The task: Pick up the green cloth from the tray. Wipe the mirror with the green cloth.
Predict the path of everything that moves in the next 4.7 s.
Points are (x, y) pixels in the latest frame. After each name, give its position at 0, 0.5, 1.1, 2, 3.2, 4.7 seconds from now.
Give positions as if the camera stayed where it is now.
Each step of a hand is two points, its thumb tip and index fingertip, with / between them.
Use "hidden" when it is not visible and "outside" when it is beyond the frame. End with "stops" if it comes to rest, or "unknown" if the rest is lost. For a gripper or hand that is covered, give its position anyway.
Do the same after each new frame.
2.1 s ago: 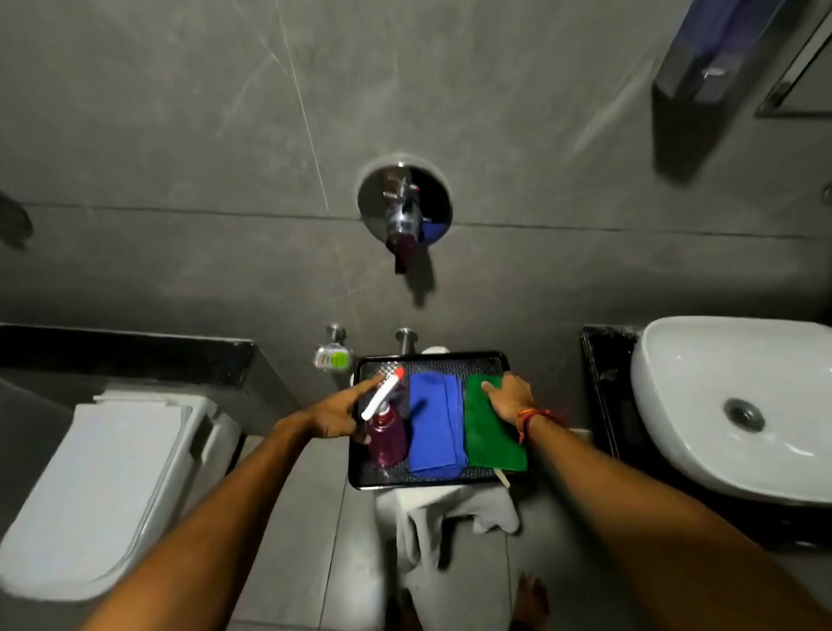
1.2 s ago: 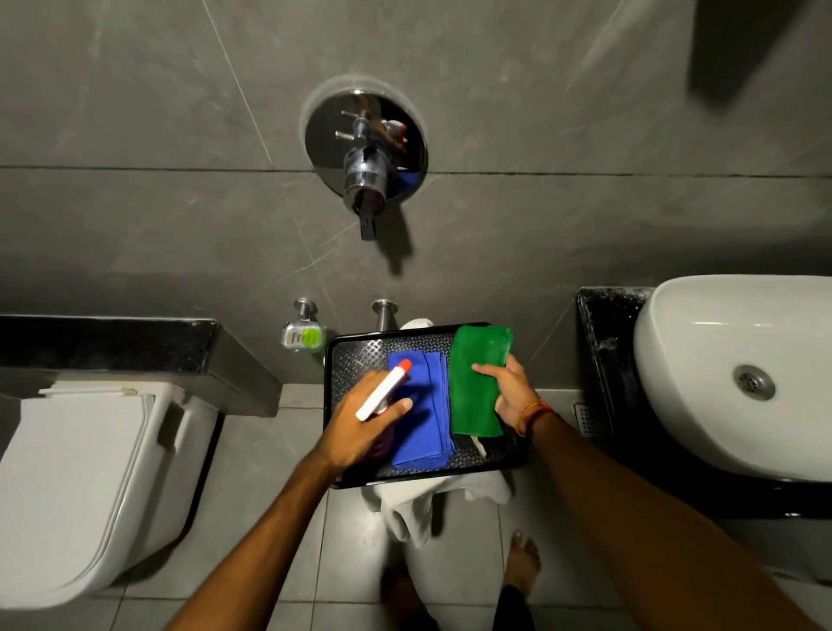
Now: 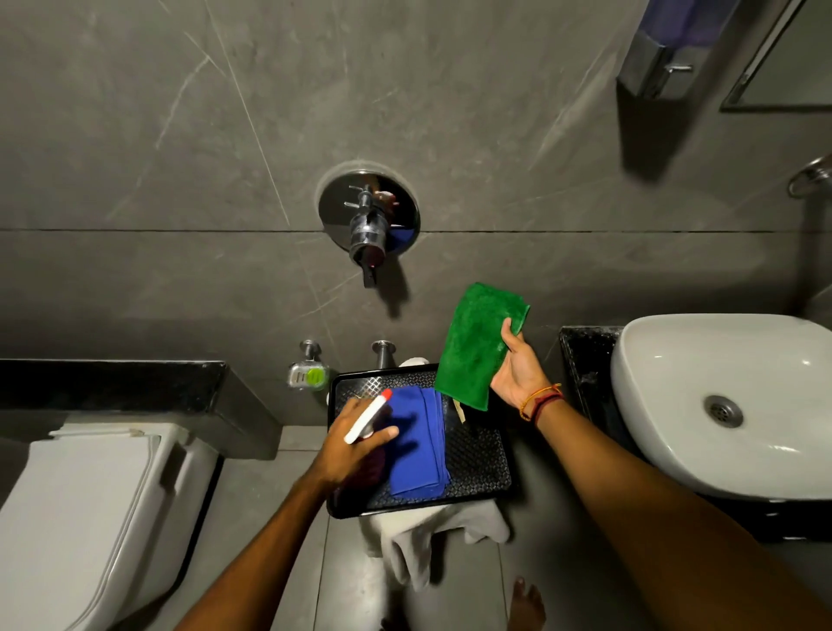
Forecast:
green cloth: (478, 343) (513, 188) outside outside outside outside
left hand: (395, 433)/(390, 403) (418, 220)/(411, 158) unknown
right hand: (505, 322)/(489, 317) (554, 153)/(520, 156) outside outside outside outside

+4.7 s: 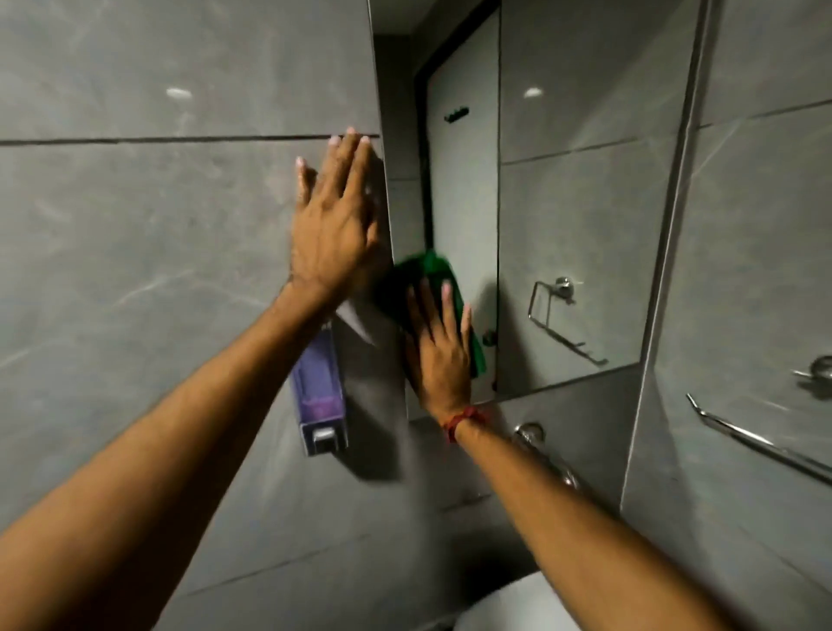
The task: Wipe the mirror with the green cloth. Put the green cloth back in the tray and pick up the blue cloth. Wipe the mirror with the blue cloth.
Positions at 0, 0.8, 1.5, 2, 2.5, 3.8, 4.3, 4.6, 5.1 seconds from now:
green cloth: (435, 312) outside outside stops
blue cloth: hidden outside outside (250, 343) (417, 28) (614, 181) (434, 253) (502, 343) (581, 381)
left hand: (374, 208)/(360, 144) outside outside (279, 355)/(285, 331) (330, 64)/outside (376, 173)/(350, 102) (373, 164)/(349, 96) (376, 173)/(349, 107) (386, 172)/(355, 107)
right hand: (409, 336)/(417, 288) outside outside (292, 365)/(302, 307) (381, 35)/outside (598, 181)/(622, 149) (395, 286)/(402, 241) (472, 363)/(491, 332) (592, 361)/(596, 363)

